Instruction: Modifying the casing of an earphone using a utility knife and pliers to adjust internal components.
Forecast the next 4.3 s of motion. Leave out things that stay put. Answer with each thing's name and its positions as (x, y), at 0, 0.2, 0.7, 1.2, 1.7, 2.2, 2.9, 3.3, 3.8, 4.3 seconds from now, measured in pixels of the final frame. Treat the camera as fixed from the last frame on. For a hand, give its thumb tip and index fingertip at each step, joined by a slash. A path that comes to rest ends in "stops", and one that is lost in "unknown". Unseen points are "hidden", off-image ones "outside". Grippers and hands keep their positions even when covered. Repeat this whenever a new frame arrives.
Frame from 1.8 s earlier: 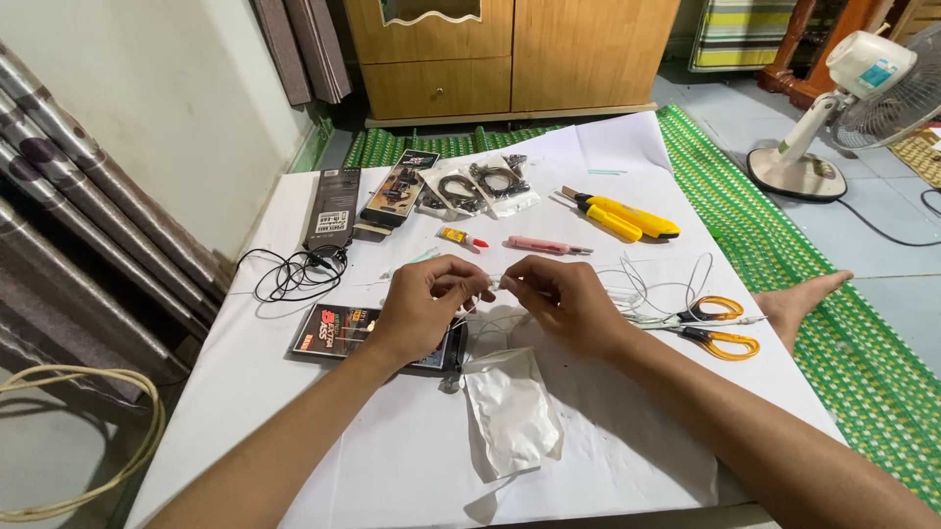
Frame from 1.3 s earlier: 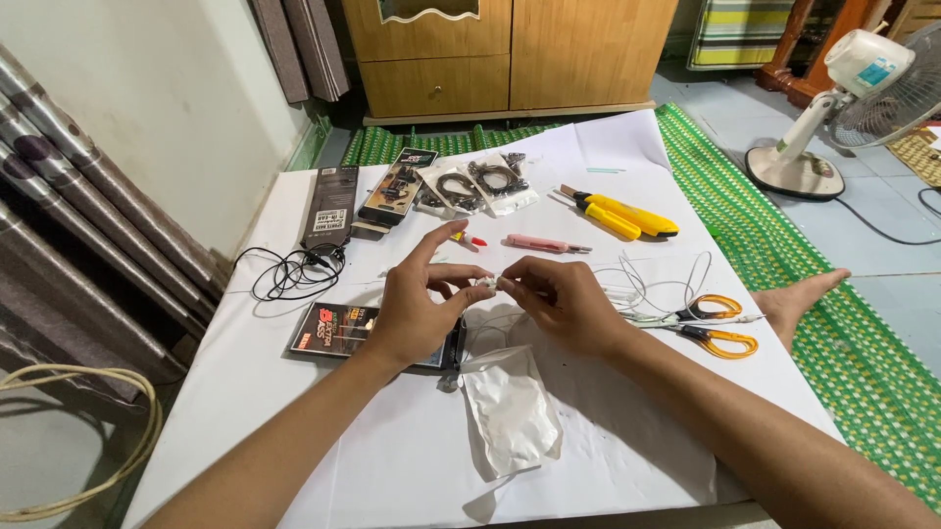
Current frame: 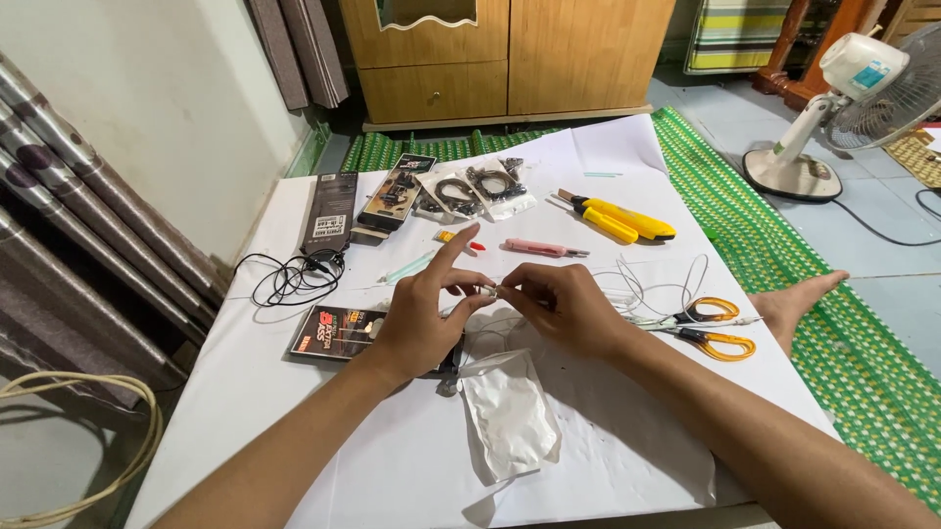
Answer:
left hand: (486, 298)/(475, 225) (489, 299)/(498, 272) (486, 290)/(495, 282) (472, 271)/(482, 266) (483, 290)/(484, 266) (485, 286)/(489, 268) (493, 303)/(497, 278) (492, 297)/(497, 275) (494, 301)/(499, 282) (490, 294)/(495, 278)

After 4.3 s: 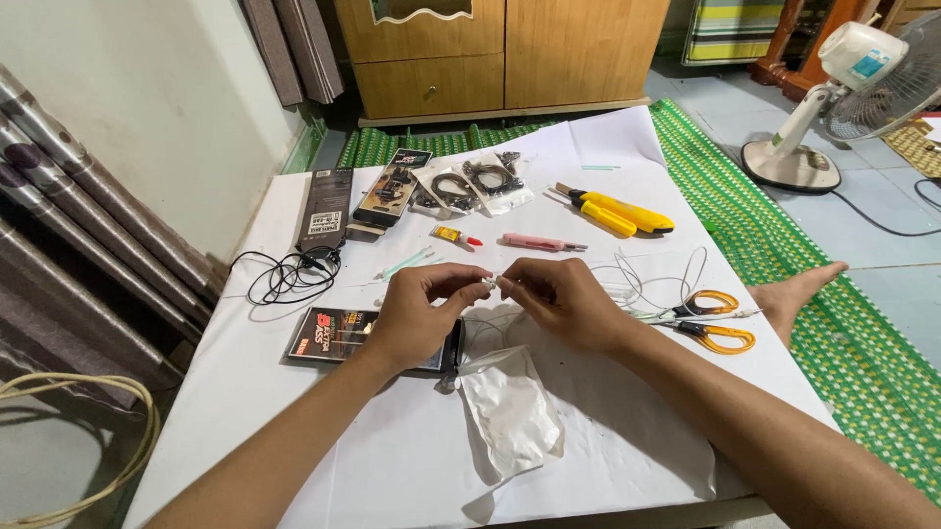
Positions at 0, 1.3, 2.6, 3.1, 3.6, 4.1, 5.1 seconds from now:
white wired earphones: (491, 282) (487, 289) (492, 282) (491, 281) (493, 280) (488, 281) (472, 288)
right hand: (508, 283)/(501, 296) (505, 300)/(496, 303) (510, 284)/(501, 290) (511, 282)/(503, 290) (513, 280)/(503, 284) (509, 275)/(501, 274) (507, 312)/(503, 318)

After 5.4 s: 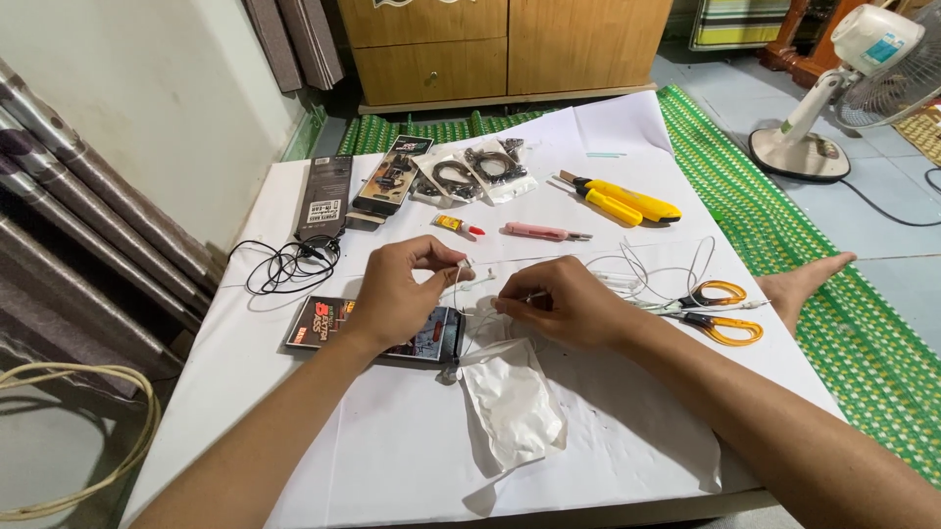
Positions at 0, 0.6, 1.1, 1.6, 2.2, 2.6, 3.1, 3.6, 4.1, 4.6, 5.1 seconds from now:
white wired earphones: (470, 279) (446, 287) (443, 303) (441, 303) (474, 320) (489, 332) (489, 338) (506, 325) (498, 317) (473, 317) (472, 316)
white plastic pouch: (513, 403) (513, 403) (513, 403) (513, 403) (506, 408) (509, 415) (501, 423) stops
left hand: (466, 273)/(467, 263) (418, 271)/(426, 257) (415, 322)/(418, 296) (429, 271)/(432, 275) (473, 316)/(426, 303) (453, 408)/(455, 369) (458, 399)/(456, 366) (455, 376)/(443, 368) (482, 285)/(452, 301) (504, 327)/(451, 327) (472, 313)/(444, 329)
right hand: (508, 307)/(504, 313) (508, 309)/(502, 309) (509, 310)/(503, 309) (506, 306)/(500, 305) (500, 332)/(494, 335) (509, 337)/(505, 346) (510, 356)/(515, 363) (528, 323)/(541, 330) (532, 288)/(511, 288) (504, 345)/(500, 333) (511, 317)/(502, 318)

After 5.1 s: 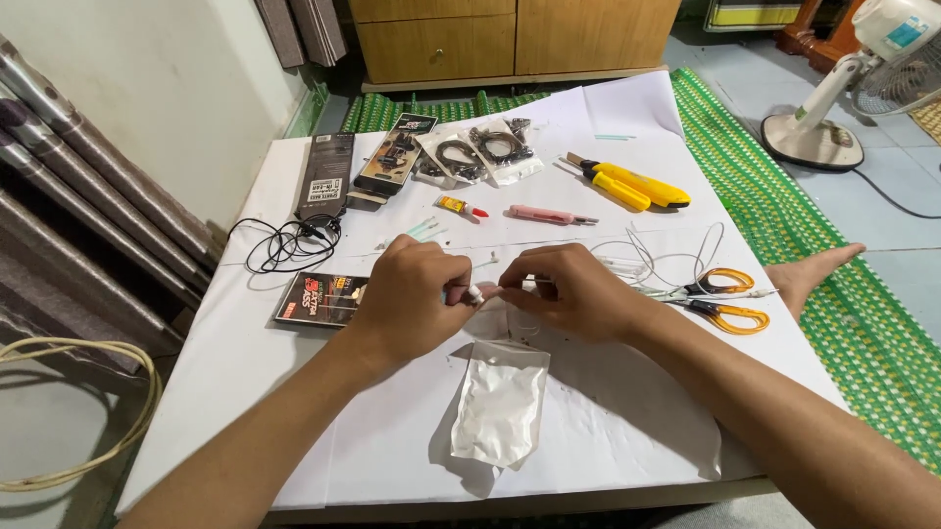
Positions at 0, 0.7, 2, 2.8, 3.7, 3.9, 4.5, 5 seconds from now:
white wired earphones: (478, 295) (483, 299) (496, 272) (493, 258) (494, 258) (495, 259) stops
small translucent white bottle: hidden hidden hidden (595, 243) (551, 269) (551, 268) (554, 259) (540, 270)
left hand: (477, 293)/(449, 308) (469, 300)/(468, 310) (487, 263)/(484, 273) (481, 261)/(487, 267) (481, 262)/(486, 268) (480, 266)/(487, 269) (478, 272)/(489, 268) (476, 280)/(490, 270)
right hand: (518, 297)/(508, 298) (501, 311)/(501, 311) (528, 260)/(526, 278) (604, 259)/(597, 245) (565, 278)/(535, 253) (563, 270)/(533, 251) (567, 246)/(527, 243) (557, 260)/(523, 254)

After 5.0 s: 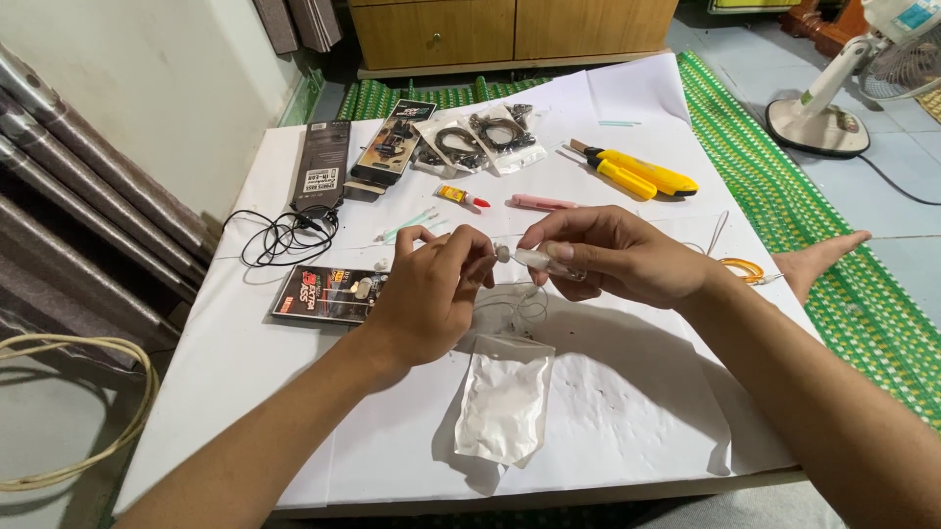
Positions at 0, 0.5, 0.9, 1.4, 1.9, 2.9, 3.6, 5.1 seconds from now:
white wired earphones: (501, 256) (515, 278) (519, 281) (518, 285) (523, 292) (528, 294) (521, 285) (527, 294)
small translucent white bottle: (544, 262) (548, 250) (555, 248) (555, 249) (562, 244) (561, 252) (548, 241) (546, 244)
left hand: (478, 272)/(492, 263) (505, 265)/(500, 274) (511, 267)/(499, 270) (511, 268)/(496, 268) (509, 280)/(500, 277) (516, 279)/(510, 273) (509, 273)/(502, 268) (514, 281)/(508, 282)
right hand: (561, 251)/(526, 246) (562, 237)/(527, 230) (563, 231)/(528, 221) (562, 236)/(526, 226) (564, 232)/(530, 232) (553, 240)/(529, 249) (545, 241)/(520, 231) (548, 225)/(527, 257)

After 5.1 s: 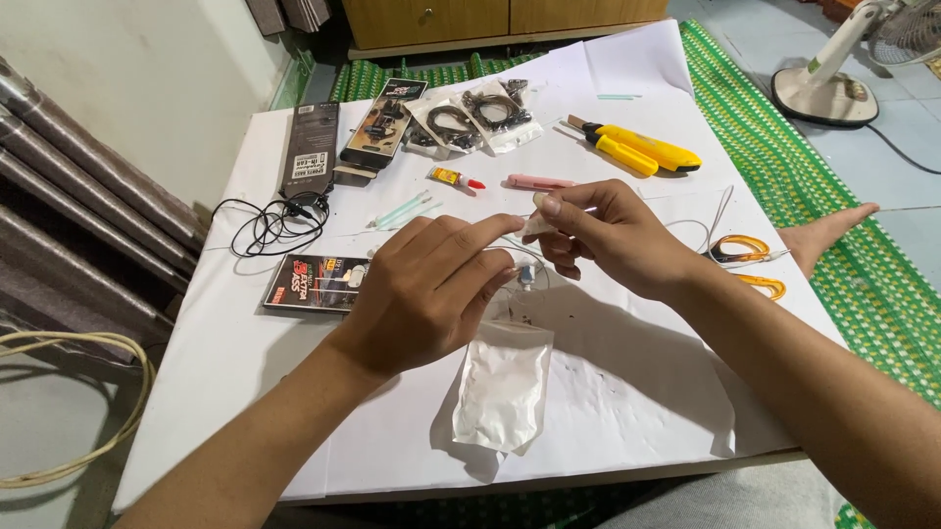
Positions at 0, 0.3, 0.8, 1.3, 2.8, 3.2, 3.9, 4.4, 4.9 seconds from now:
white wired earphones: (525, 273) (528, 278) (527, 274) (520, 272) (501, 254) (503, 255) (509, 258) stops
small translucent white bottle: (545, 222) (548, 224) (546, 227) (562, 221) (532, 247) (528, 249) (550, 213) (538, 239) (529, 247)
left hand: (511, 260)/(506, 261) (520, 264)/(508, 263) (515, 260)/(503, 259) (510, 252)/(498, 254) (486, 245)/(489, 250) (484, 249)/(493, 256) (493, 247)/(496, 254) (497, 251)/(497, 256) (501, 253)/(498, 257)
right hand: (547, 202)/(526, 236) (544, 197)/(528, 240) (541, 198)/(532, 242) (557, 210)/(531, 218) (532, 252)/(511, 220) (534, 253)/(511, 226) (562, 213)/(531, 194) (552, 234)/(518, 232) (544, 237)/(513, 241)

